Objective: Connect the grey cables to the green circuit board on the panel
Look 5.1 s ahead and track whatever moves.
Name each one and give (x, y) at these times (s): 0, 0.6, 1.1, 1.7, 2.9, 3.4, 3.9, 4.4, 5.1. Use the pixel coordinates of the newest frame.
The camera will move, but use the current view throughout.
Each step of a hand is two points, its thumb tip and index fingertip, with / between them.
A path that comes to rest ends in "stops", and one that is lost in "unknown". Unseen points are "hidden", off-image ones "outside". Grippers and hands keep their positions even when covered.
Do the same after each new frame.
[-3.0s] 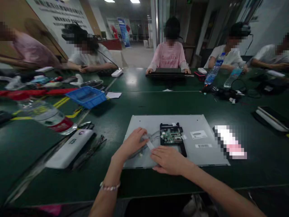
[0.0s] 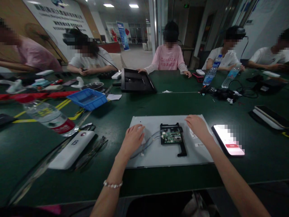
long white tape strip: (144, 139) (141, 133) stops
left hand: (143, 133)/(146, 128) (144, 132)/(146, 125) (170, 133)/(169, 119) unknown
right hand: (187, 122)/(183, 122) (191, 126)/(186, 123) (186, 128)/(183, 124) (185, 129)/(183, 122) (189, 126)/(186, 123) (188, 124)/(186, 125) (187, 124)/(186, 125) (191, 122)/(188, 121) (183, 121)/(179, 121)

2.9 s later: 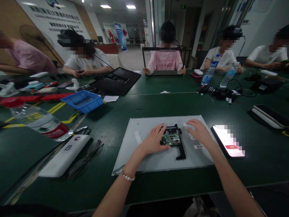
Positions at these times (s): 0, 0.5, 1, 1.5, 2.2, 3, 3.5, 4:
small white tape piece: (185, 125) (185, 125) (185, 124) (187, 123) (181, 122) (163, 125) stops
left hand: (170, 148)/(168, 125) (171, 148)/(167, 124) (170, 149)/(167, 125) (170, 148)/(166, 124) (164, 151)/(161, 124) stops
right hand: (188, 128)/(185, 124) (187, 126)/(184, 126) (186, 125)/(185, 126) (190, 124)/(187, 122) (181, 123)/(178, 122) (167, 125)/(164, 125) (167, 125)/(163, 122) (168, 126)/(163, 125)

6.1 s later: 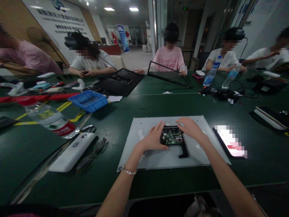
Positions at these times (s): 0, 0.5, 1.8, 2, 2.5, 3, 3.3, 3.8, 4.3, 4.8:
short white tape strip: (194, 134) (194, 134) (193, 135) (192, 134) (186, 138) stops
left hand: (168, 150)/(165, 122) (179, 147)/(184, 137) (178, 144)/(182, 137) (179, 144)/(182, 136) (180, 146)/(186, 139) (180, 146)/(185, 140) (179, 146)/(186, 141) (180, 146)/(186, 134) (179, 145)/(185, 135) (173, 136)/(177, 127)
right hand: (178, 125)/(175, 123) (196, 133)/(193, 130) (195, 134)/(193, 133) (195, 134)/(193, 132) (188, 138)/(186, 137) (187, 138)/(184, 136) (187, 138)/(184, 138) (188, 137)/(185, 134) (189, 141)/(185, 138) (190, 136)/(186, 135)

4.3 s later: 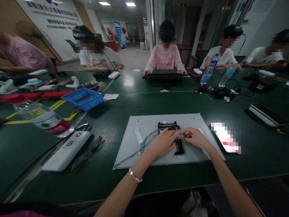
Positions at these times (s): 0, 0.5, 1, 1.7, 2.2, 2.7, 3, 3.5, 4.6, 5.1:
long white tape strip: (138, 136) (138, 136) (139, 136) (147, 140) (146, 140) (147, 142) (146, 141) (146, 140) (146, 140) (140, 139)
short white tape strip: (182, 136) (182, 136) (182, 135) (180, 136) (181, 137) (181, 137) (181, 137) (181, 137) (182, 134) (190, 132)
left hand: (175, 143)/(181, 132) (169, 134)/(173, 125) (137, 132)/(138, 127) (142, 133)/(143, 134) (145, 138)/(147, 136) (146, 141)/(147, 137) (143, 137)/(145, 135) (143, 135)/(146, 134) (141, 135)/(144, 131) (138, 131)/(141, 132)
right hand: (185, 138)/(181, 136) (186, 134)/(183, 133) (185, 133)/(181, 133) (180, 133)/(175, 132) (150, 153)/(147, 149) (149, 166)/(148, 156) (149, 170)/(147, 158) (164, 147)/(159, 143) (186, 135)/(184, 133) (192, 129)/(190, 124)

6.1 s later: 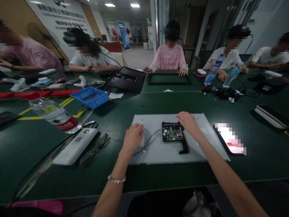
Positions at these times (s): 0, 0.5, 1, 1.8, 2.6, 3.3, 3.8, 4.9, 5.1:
small white tape piece: (177, 117) (186, 121) (185, 121) (184, 120) (183, 120) (184, 118) (186, 119) (165, 123) (165, 123)
left hand: (143, 130)/(145, 128) (143, 128)/(144, 121) (171, 127)/(171, 117) (175, 134)/(172, 121) (172, 131)/(168, 118) (170, 137)/(168, 118) (169, 142)/(166, 118) (166, 146)/(165, 121) (166, 147)/(164, 122)
right hand: (178, 118)/(175, 118) (190, 121)/(185, 119) (189, 122)/(185, 120) (186, 122)/(184, 122) (185, 122)/(183, 118) (187, 121)/(184, 121) (188, 120)/(185, 120) (169, 124)/(166, 125) (168, 123)/(166, 126)

